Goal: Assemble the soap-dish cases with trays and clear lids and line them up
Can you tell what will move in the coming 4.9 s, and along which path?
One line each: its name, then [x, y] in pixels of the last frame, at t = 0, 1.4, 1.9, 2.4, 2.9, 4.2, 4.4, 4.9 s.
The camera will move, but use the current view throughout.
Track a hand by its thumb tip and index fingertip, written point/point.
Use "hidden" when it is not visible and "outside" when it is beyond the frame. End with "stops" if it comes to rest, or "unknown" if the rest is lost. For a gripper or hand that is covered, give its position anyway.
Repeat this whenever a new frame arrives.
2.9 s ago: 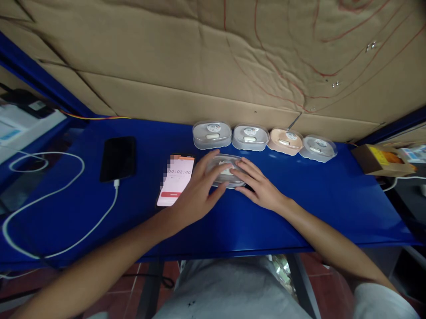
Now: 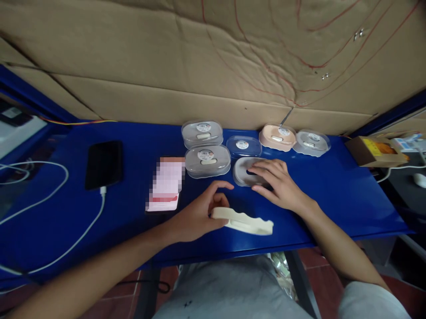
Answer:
clear lid with sticker: [244, 146] [244, 146] [244, 146] [244, 146] [244, 151] [226, 189] [227, 188] [249, 156]
gray slotted tray: [252, 172] [233, 184] [235, 189] [230, 187] [229, 195] [226, 190] [226, 189] [249, 158]
cream soap-dish base: [242, 222] [211, 197] [212, 199] [231, 187] [230, 195] hidden hidden hidden
left hand: [227, 222]/[234, 195] [212, 174]/[227, 170] [211, 175]/[229, 174] [217, 181]/[229, 175] [221, 182]/[229, 184] [208, 173]/[223, 173] [207, 173]/[223, 173] [216, 179]/[220, 175]
right hand: [252, 189]/[246, 172] [234, 211]/[230, 195] [240, 211]/[233, 199] [236, 214]/[224, 204] [246, 176]/[246, 154] [237, 214]/[227, 190] [236, 214]/[229, 187] [252, 179]/[254, 151]

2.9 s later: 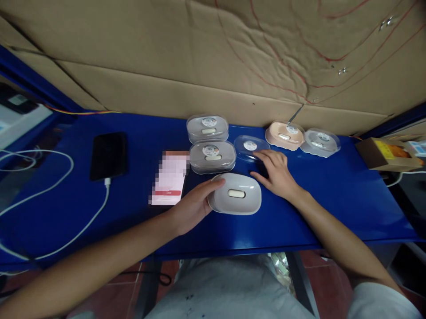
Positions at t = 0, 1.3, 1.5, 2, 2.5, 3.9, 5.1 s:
clear lid with sticker: [251, 148] [232, 186] [233, 185] [257, 153] [248, 133] [249, 129] [249, 129]
gray slotted tray: [236, 193] [232, 188] [233, 187] [257, 156] [248, 136] [250, 132] [250, 132]
clear lid with sticker: [286, 134] [286, 134] [286, 134] [286, 134] [286, 134] [259, 164] [260, 155]
peach slotted tray: [285, 136] [285, 136] [285, 136] [285, 136] [285, 136] [254, 191] [253, 180]
cream soap-dish base: hidden hidden hidden hidden hidden [254, 191] [235, 207]
left hand: [227, 179]/[234, 182] [214, 169]/[228, 170] [213, 169]/[229, 170] [222, 175]/[226, 171] [201, 166]/[214, 159] [235, 213]/[246, 189] [219, 226]/[240, 184]
right hand: [251, 174]/[252, 152] [241, 212]/[233, 188] [240, 212]/[235, 185] [257, 178]/[262, 148] [251, 150]/[245, 128] [257, 176]/[253, 157] [257, 199]/[252, 187]

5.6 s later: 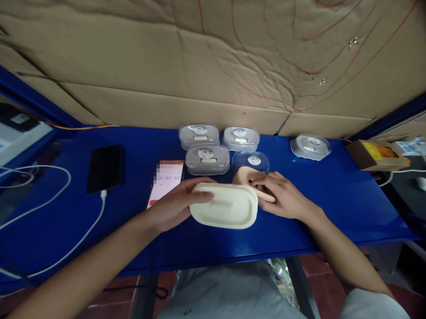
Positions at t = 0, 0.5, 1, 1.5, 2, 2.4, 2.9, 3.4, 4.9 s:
clear lid with sticker: [251, 162] [251, 162] [251, 162] [249, 163] [247, 166] [224, 185] [224, 186] [223, 186] [238, 206]
peach slotted tray: [254, 183] [244, 182] [229, 193] [224, 193] [225, 192] [222, 187] [223, 188] [222, 188] [236, 197]
cream soap-dish base: [224, 206] [223, 198] [226, 193] [224, 193] [225, 191] hidden hidden hidden hidden
left hand: [217, 197]/[220, 189] [210, 176]/[225, 177] [211, 184]/[223, 179] [214, 178]/[223, 178] [210, 175]/[224, 177] [209, 170]/[233, 170] [213, 174]/[232, 172] [209, 172]/[228, 172] [227, 213]/[223, 181]
right hand: [255, 199]/[252, 188] [253, 207]/[248, 191] [239, 210]/[225, 204] [253, 179]/[251, 158] [260, 179]/[255, 159] [240, 204]/[234, 185] [240, 204]/[234, 188] [238, 206]/[232, 192] [250, 201]/[245, 173]

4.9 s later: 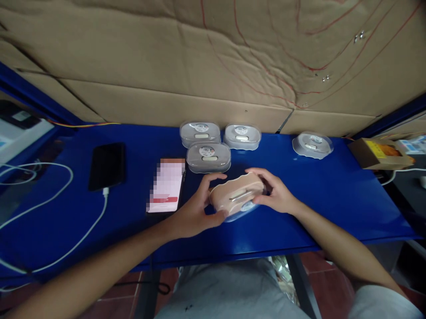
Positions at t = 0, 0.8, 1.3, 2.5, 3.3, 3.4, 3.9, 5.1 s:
clear lid with sticker: [240, 204] [255, 159] [255, 158] [283, 150] [278, 138] stops
peach slotted tray: [238, 195] [254, 162] [255, 161] [282, 153] [278, 141] stops
clear lid with sticker: [313, 144] [313, 144] [302, 157] [245, 201] [245, 188] [252, 177] [250, 161] [250, 161]
gray slotted tray: [311, 146] [311, 146] [302, 160] [245, 204] [243, 199] [243, 199] [242, 196] [286, 183]
left hand: [228, 210]/[225, 179] [225, 200]/[232, 191] [226, 200]/[231, 198] [231, 223]/[236, 200] [230, 217]/[232, 179] [229, 216]/[232, 178] [231, 214]/[233, 179] [225, 215]/[225, 209]
right hand: [251, 198]/[246, 170] [276, 148]/[274, 142] [294, 167]/[304, 144] [272, 169]/[275, 151] [255, 205]/[246, 180] [257, 192]/[250, 171] [251, 206]/[246, 191] [283, 202]/[281, 184]

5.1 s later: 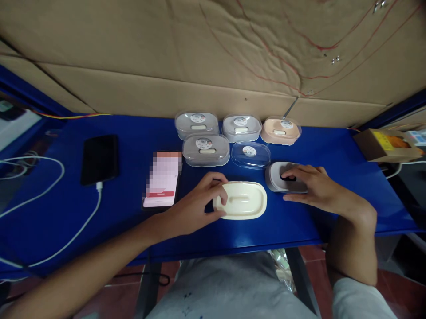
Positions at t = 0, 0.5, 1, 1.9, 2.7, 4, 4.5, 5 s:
clear lid with sticker: [250, 154] [250, 154] [250, 154] [250, 154] [250, 154] [249, 154] [229, 180] [227, 178]
gray slotted tray: [288, 177] [281, 177] [277, 172] [237, 187] [237, 188] [232, 198] [229, 183] [227, 181]
cream soap-dish base: [240, 199] [225, 183] [230, 180] [217, 187] [229, 172] [234, 197] hidden hidden
left hand: [223, 210]/[223, 204] [214, 180]/[223, 170] [214, 169]/[231, 167] [220, 184]/[236, 173] [230, 202]/[235, 172] [221, 178]/[230, 184] [211, 168]/[225, 171] [207, 166]/[218, 171]
right hand: [283, 196]/[282, 178] [267, 195]/[269, 174] [265, 197]/[264, 178] [242, 215]/[236, 189] [238, 209]/[227, 201] [256, 168]/[256, 148] [246, 198]/[241, 171] [245, 197]/[240, 169]

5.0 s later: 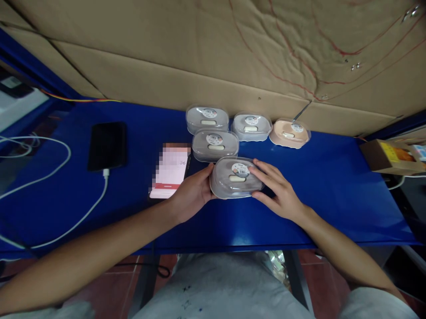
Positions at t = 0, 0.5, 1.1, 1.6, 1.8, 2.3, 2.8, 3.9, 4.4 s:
clear lid with sticker: [215, 144] [215, 144] [216, 144] [229, 167] [236, 180] [222, 156] [225, 155] [223, 151] [223, 151]
gray slotted tray: [215, 147] [215, 147] [216, 147] [229, 171] [235, 185] [233, 191] [235, 196] [244, 182] hidden
cream soap-dish base: hidden hidden hidden hidden hidden hidden [225, 218] [256, 256] [250, 197]
clear lid with sticker: [237, 175] [237, 176] [268, 154] [279, 151] stops
gray slotted tray: [237, 179] [237, 180] [267, 157] [278, 154] stops
left hand: [216, 162]/[227, 168] [215, 165]/[224, 169] [219, 168]/[223, 157] [222, 189]/[223, 170] [230, 204]/[231, 177] [220, 171]/[217, 152] [226, 180]/[232, 159] [228, 252]/[235, 245] [232, 195]/[235, 164]
right hand: [251, 196]/[250, 167] [248, 202]/[252, 169] [273, 177]/[278, 148] [284, 169]/[285, 145] [269, 184]/[274, 152] [244, 214]/[236, 199] [245, 219]/[235, 206] [281, 207]/[266, 191] [263, 206]/[252, 213]

